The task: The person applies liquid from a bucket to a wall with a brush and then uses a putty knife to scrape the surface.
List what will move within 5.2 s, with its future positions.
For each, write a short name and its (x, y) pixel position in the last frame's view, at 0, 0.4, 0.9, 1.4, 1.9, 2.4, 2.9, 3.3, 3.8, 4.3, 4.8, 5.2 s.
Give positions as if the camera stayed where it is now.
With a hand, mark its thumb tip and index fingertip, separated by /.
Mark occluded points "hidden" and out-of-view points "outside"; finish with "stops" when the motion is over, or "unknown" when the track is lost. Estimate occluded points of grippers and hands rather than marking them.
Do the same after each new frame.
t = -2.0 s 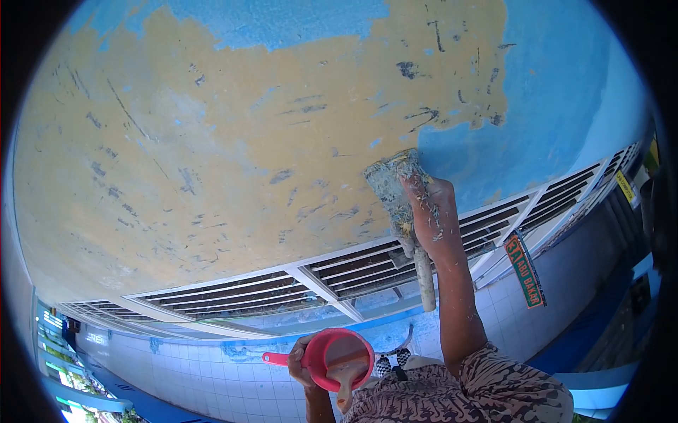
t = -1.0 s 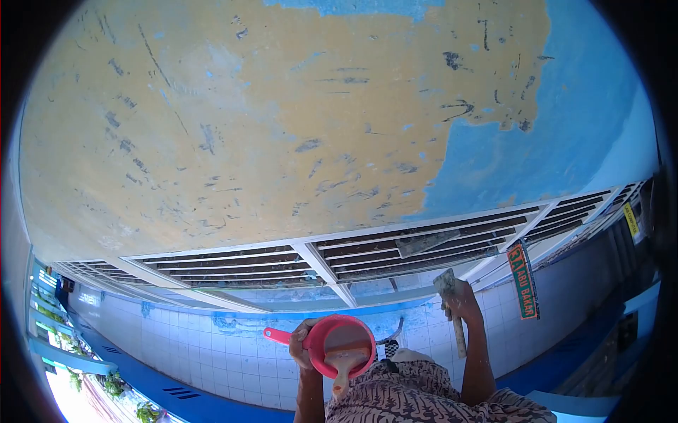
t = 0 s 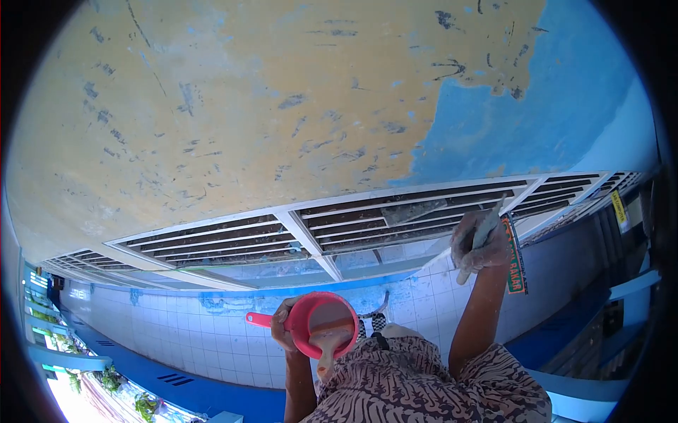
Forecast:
paint-crusted putty knife: (484, 231) (466, 210) (417, 244) (367, 254) (349, 264) (342, 268) (330, 265) (328, 265) (319, 269) (329, 270) (317, 271) (310, 277)
pink plastic dipper bucket: (343, 324) (352, 326) (363, 329) (381, 320) (374, 299) (372, 303) (368, 295) (368, 295) (363, 296) (368, 299) (362, 299) (355, 301)
wide paintbrush with pale handle: (344, 343) (349, 345) (355, 347) (370, 337) (373, 328) (368, 310) (399, 308) (401, 304) (393, 307) (407, 297) (546, 182) (475, 177)
right hand: (454, 249)/(448, 226) (445, 220)/(446, 204) (402, 250)/(408, 241) (380, 258)/(382, 238) (376, 335)/(358, 314) (364, 317)/(355, 302) (381, 314)/(387, 299) (389, 311)/(399, 294) (383, 312)/(389, 294) (396, 301)/(402, 284) (537, 170)/(544, 174) (465, 183)/(475, 175)

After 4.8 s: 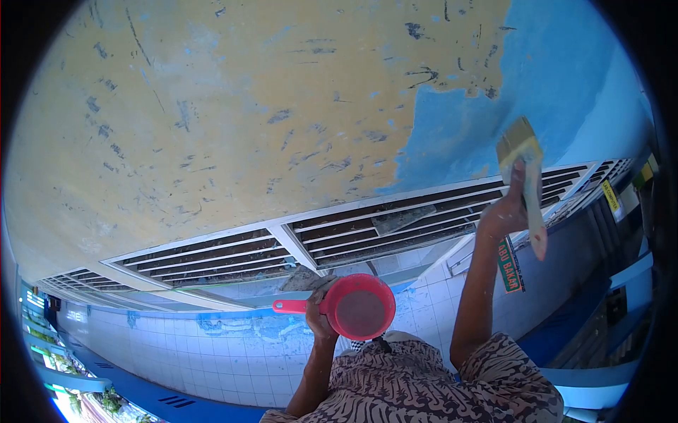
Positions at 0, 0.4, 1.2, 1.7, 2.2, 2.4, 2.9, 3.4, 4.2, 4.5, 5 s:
paint-crusted putty knife: (311, 281) (305, 288) (298, 299) (297, 296) (309, 284) (308, 287) (296, 289) (295, 291) (306, 286) (307, 283) (321, 286)
pink plastic dipper bucket: (358, 307) (352, 309) (343, 320) (343, 317) (355, 310) (354, 312) (345, 311) (342, 313) (352, 310) (355, 304) (363, 325)
wide paintbrush with pale handle: (528, 174) (458, 178) (527, 194) (563, 159) (446, 210) (562, 142) (514, 141) (481, 193) (429, 232) (395, 291) (354, 332)
left hand: (313, 295)/(333, 279) (309, 301)/(327, 284) (305, 310)/(322, 302) (304, 304)/(325, 294) (315, 297)/(334, 290) (314, 301)/(332, 292) (303, 303)/(317, 299) (303, 305)/(321, 296) (315, 301)/(330, 290) (315, 297)/(332, 280) (321, 300)/(344, 292)
right hand: (518, 164)/(526, 167) (448, 184)/(459, 176) (518, 189)/(521, 187) (557, 155)/(559, 158) (445, 198)/(455, 186) (555, 130)/(559, 132) (504, 138)/(512, 133) (477, 193)/(479, 192) (413, 233)/(421, 223) (383, 300)/(381, 280) (400, 275)/(399, 259)

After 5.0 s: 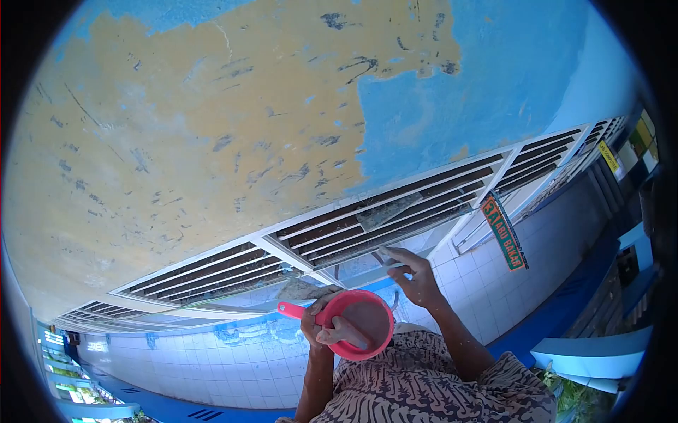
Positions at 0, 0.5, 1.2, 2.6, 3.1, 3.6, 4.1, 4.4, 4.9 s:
paint-crusted putty knife: (309, 291) (346, 281) (378, 257) (367, 205) (365, 198) (354, 181) (361, 185) (359, 179) (382, 169)
pink plastic dipper bucket: (356, 325) (366, 341) (374, 335) (279, 266) (275, 272) stops
wide paintbrush with pale handle: (347, 333) (351, 337) (394, 319) (278, 246) stops
left hand: (311, 305)/(333, 294) (337, 304)/(348, 301) (343, 292)/(362, 271) (222, 264)/(208, 250) (221, 264)/(208, 243) (221, 261)/(209, 242) (218, 263)/(208, 241) (221, 265)/(207, 245) (220, 261)/(213, 241)
right hand: (385, 272)/(382, 256) (358, 289)/(347, 285) (398, 271)/(381, 263) (363, 176)/(358, 191) (360, 169)/(353, 186) (349, 146)/(341, 165) (359, 141)/(351, 163) (356, 130)/(345, 153) (386, 130)/(370, 154)

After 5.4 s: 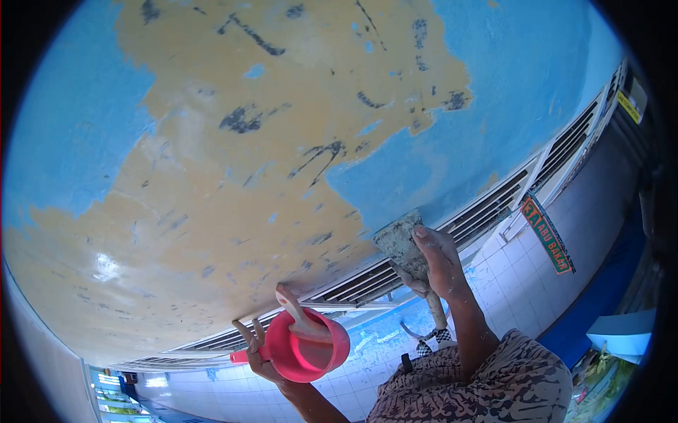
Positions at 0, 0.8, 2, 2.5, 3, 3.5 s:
paint-crusted putty knife: (416, 266) (390, 202) (385, 226) (410, 278) (407, 274) (402, 275)
right hand: (422, 224)/(398, 246) (378, 122)/(373, 173) (380, 183)/(364, 194) (409, 249)/(397, 252) (407, 250)/(392, 253) (399, 253)/(384, 245)

